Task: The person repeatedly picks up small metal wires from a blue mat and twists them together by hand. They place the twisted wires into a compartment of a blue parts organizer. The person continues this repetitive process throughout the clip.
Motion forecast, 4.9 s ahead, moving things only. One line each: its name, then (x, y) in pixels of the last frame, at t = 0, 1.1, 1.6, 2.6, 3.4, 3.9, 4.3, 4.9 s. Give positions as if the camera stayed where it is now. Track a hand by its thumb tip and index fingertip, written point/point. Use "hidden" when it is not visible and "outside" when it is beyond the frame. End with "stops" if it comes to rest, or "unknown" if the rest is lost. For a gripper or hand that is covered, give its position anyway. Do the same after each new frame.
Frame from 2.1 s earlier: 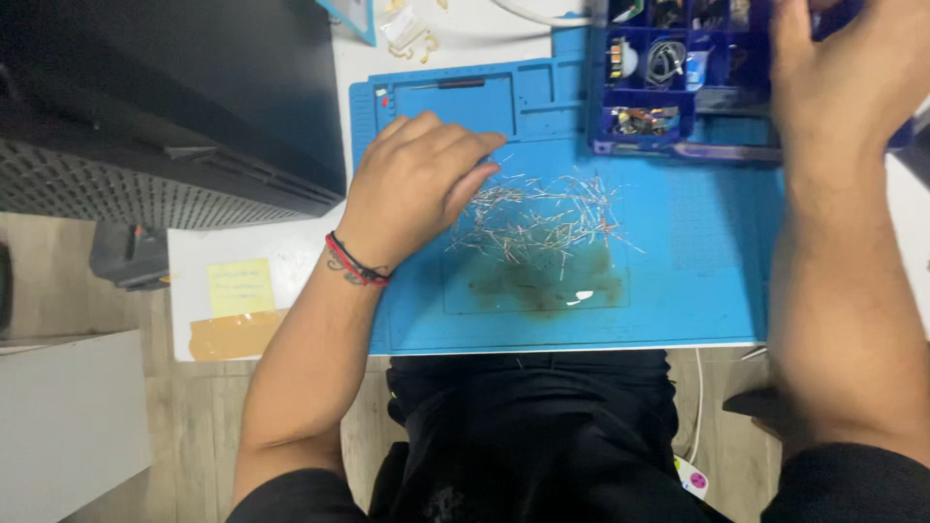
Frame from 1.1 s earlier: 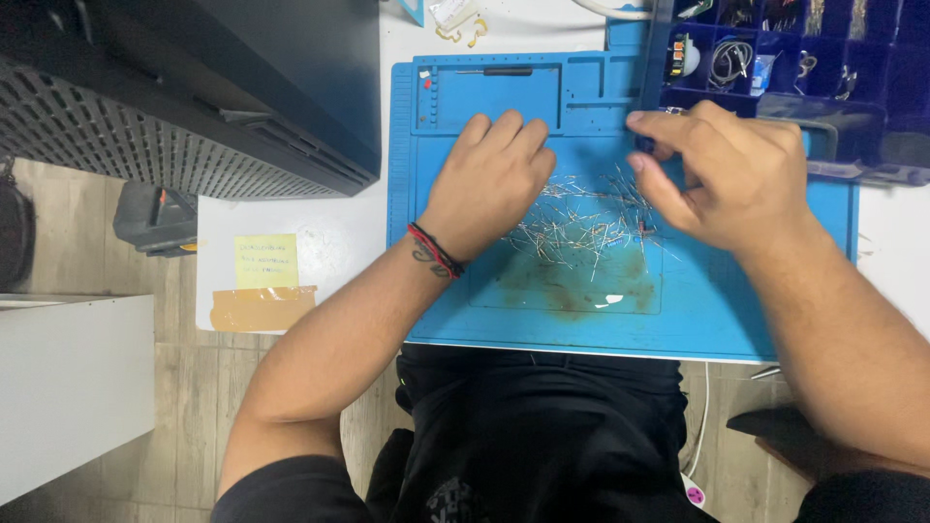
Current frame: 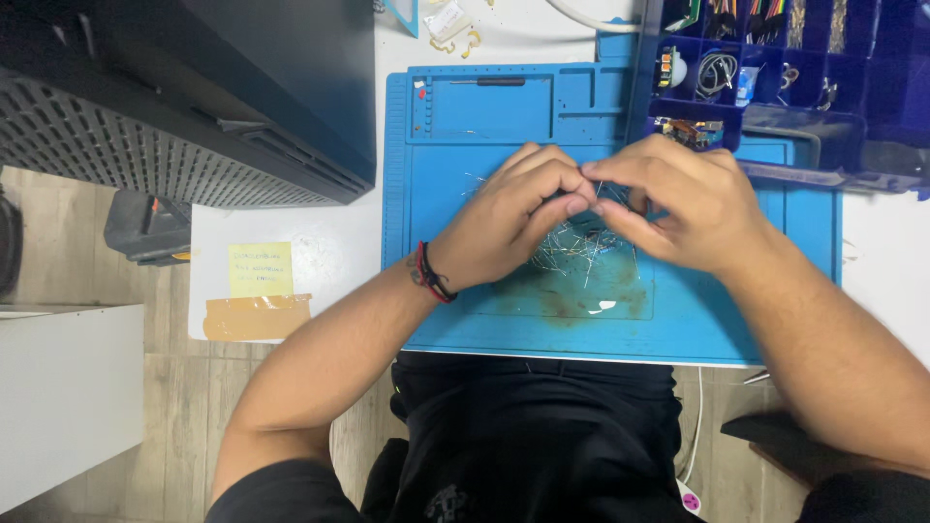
left hand: (581, 199)/(589, 207) (592, 205)/(595, 183) (583, 196)/(589, 187) (578, 198)/(581, 195) (587, 206)/(593, 205) stops
right hand: (596, 198)/(592, 173) (599, 189)/(605, 184) (592, 189)/(599, 187) (595, 195)/(599, 193) (603, 195)/(597, 186) (592, 201)/(605, 192) (595, 207)/(604, 203) (603, 190)/(613, 201)

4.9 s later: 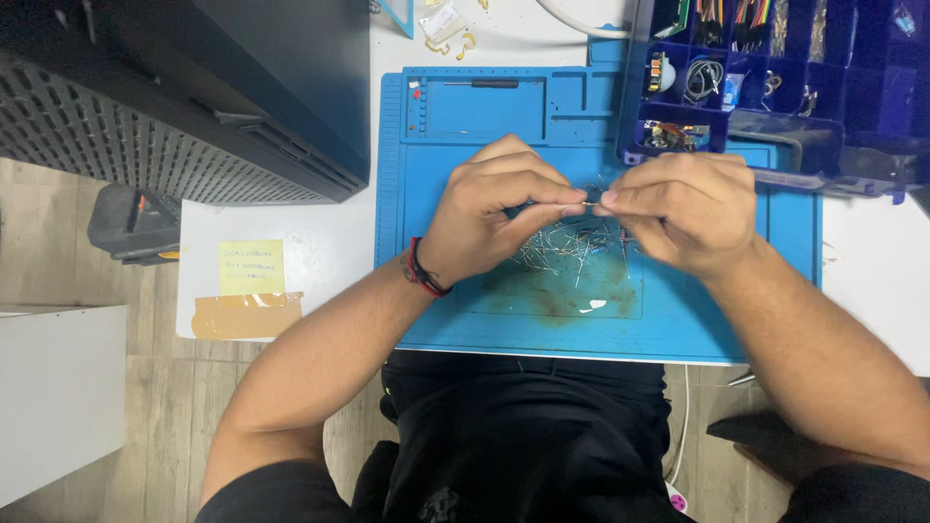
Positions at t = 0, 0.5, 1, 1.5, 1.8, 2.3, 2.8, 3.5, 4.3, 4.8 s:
thin silver wire: (591, 203) (820, 1) hidden hidden hidden hidden hidden hidden hidden hidden
left hand: (578, 208)/(584, 205) (526, 127)/(528, 128) (540, 173)/(535, 134) (527, 176)/(494, 171) (521, 168)/(508, 172) (551, 171)/(537, 169) (576, 197)/(578, 178) (572, 189)/(583, 184) (582, 201)/(588, 192) (580, 200)/(591, 186)
right hand: (598, 189)/(607, 200) (835, 12)/(839, 22) (842, 14)/(845, 24) (836, 16)/(822, 37) (751, 55)/(737, 51) (596, 178)/(603, 156) (586, 182)/(599, 195) (585, 190)/(588, 185) (596, 192)/(599, 186) (595, 194)/(600, 182)

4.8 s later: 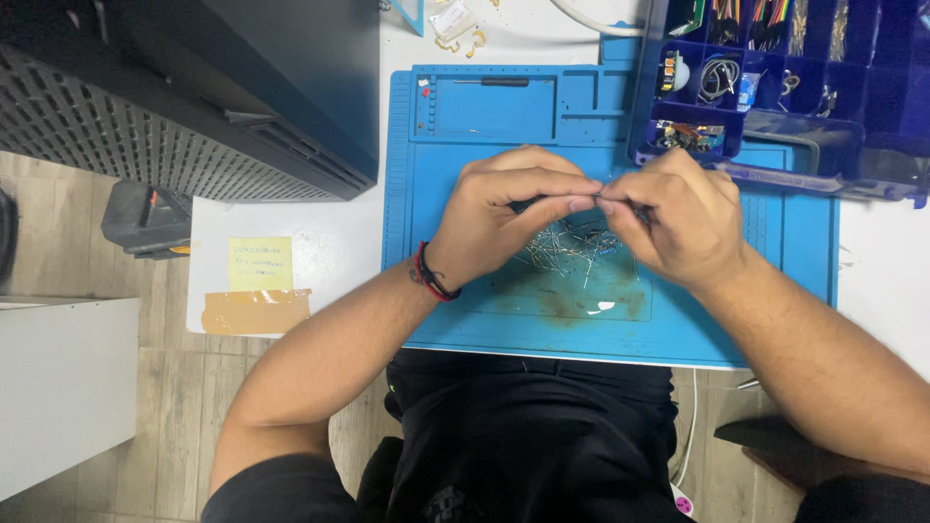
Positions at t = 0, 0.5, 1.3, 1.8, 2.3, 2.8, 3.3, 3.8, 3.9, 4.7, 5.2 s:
left hand: (588, 202)/(599, 188) (586, 201)/(597, 188) (585, 205)/(579, 187) (585, 211)/(578, 211) (587, 207)/(596, 207) (591, 208)/(593, 204) (589, 206)/(595, 203) (589, 208)/(597, 194) (589, 208)/(602, 201) (586, 202)/(593, 198) (586, 200)/(590, 197)

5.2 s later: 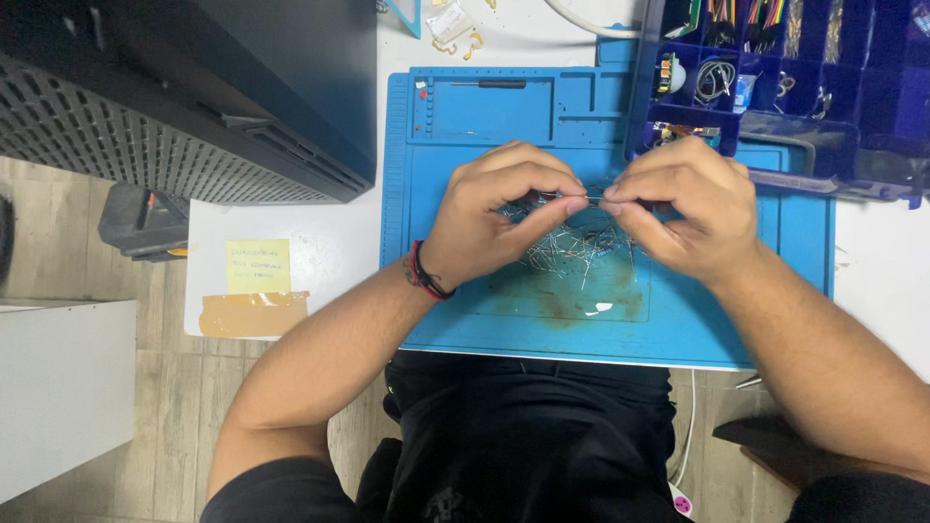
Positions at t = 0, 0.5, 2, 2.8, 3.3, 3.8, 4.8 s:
thin silver wire: hidden hidden hidden (553, 191) (558, 193) (571, 189) (604, 159)
left hand: (584, 200)/(587, 197) (582, 210)/(594, 203) (503, 203)/(530, 182) (540, 194)/(540, 193) (555, 202)/(549, 198) (566, 197)/(564, 186) outside
right hand: (602, 191)/(605, 192) (602, 193)/(602, 197) (680, 132)/(732, 131) (561, 237)/(578, 185) (575, 192)/(578, 189) (577, 189)/(583, 192) (611, 156)/(622, 163)

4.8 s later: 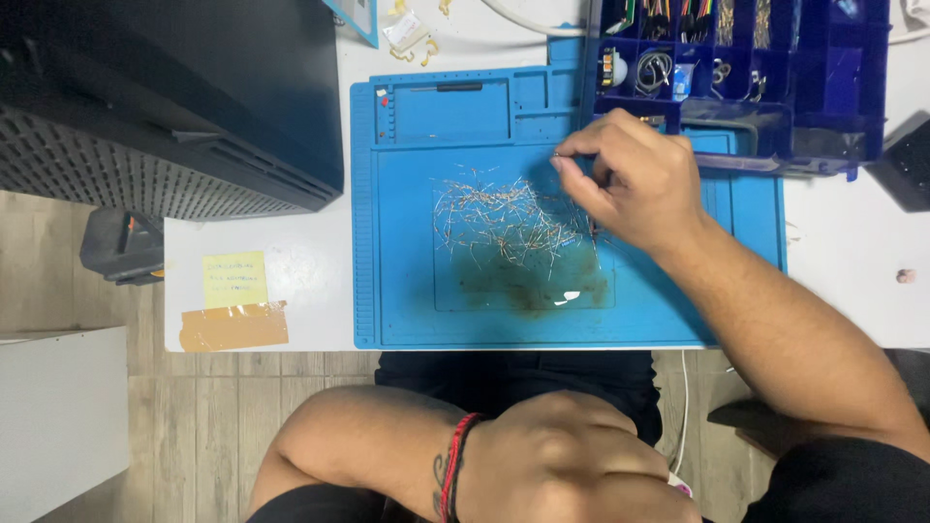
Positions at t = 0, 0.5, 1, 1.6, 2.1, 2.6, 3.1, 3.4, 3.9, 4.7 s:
thin silver wire: (554, 154) (563, 145) (556, 156) (560, 150) (558, 160) (560, 169) (558, 174) (556, 164) hidden hidden
left hand: outside/(690, 507) (568, 156)/(572, 138) (554, 165)/(558, 145) (520, 142)/(522, 113) (541, 164)/(551, 149) (542, 173)/(553, 163) (544, 173)/(554, 167) (539, 164)/(550, 155) (548, 172)/(533, 150) (550, 178)/(536, 168)
right hand: (560, 150)/(569, 156) (567, 150)/(574, 147) (560, 162)/(565, 156) (568, 151)/(573, 152) (568, 155)/(575, 159) (566, 161)/(569, 164) (563, 169)/(569, 174) (564, 158)/(567, 160) (733, 27)/(753, 15) (553, 165)/(558, 165)

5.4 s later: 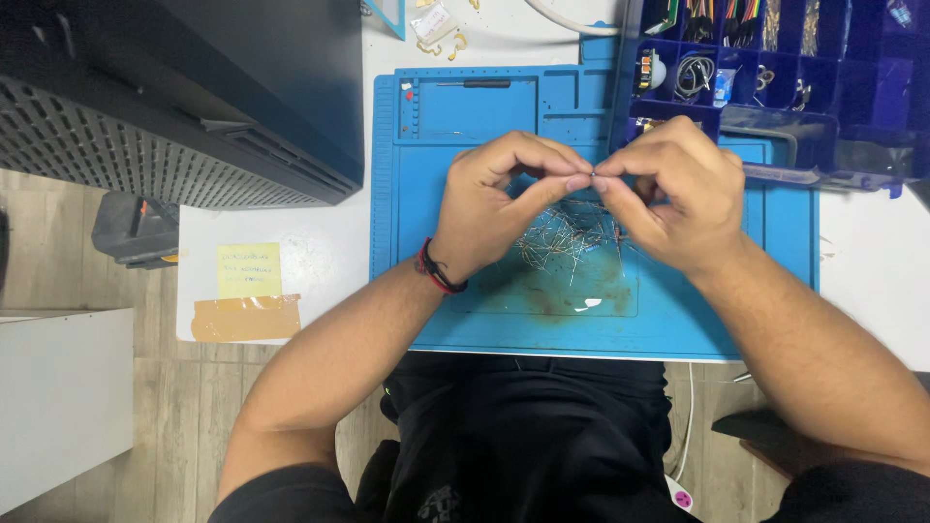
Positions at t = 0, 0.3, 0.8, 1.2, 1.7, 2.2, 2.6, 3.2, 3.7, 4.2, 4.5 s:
thin silver wire: hidden hidden hidden hidden hidden hidden hidden hidden hidden (575, 201) (663, 114)
left hand: (590, 181)/(575, 172) (585, 177)/(568, 167) (531, 127)/(507, 103) (522, 119)/(505, 96) (551, 153)/(552, 115) (565, 167)/(577, 142) (573, 215)/(574, 205) (556, 262)/(532, 257) (561, 257)/(528, 259) (559, 199)/(518, 216) (586, 226)/(519, 232)
right hand: (600, 166)/(604, 168) (593, 168)/(598, 167) (869, 1)/(892, 26) outside/(914, 16) (712, 83)/(719, 75) (600, 259)/(602, 251) (613, 240)/(616, 229) (594, 242)/(590, 227) (587, 230)/(598, 236) (587, 206)/(591, 202) (680, 116)/(677, 102)

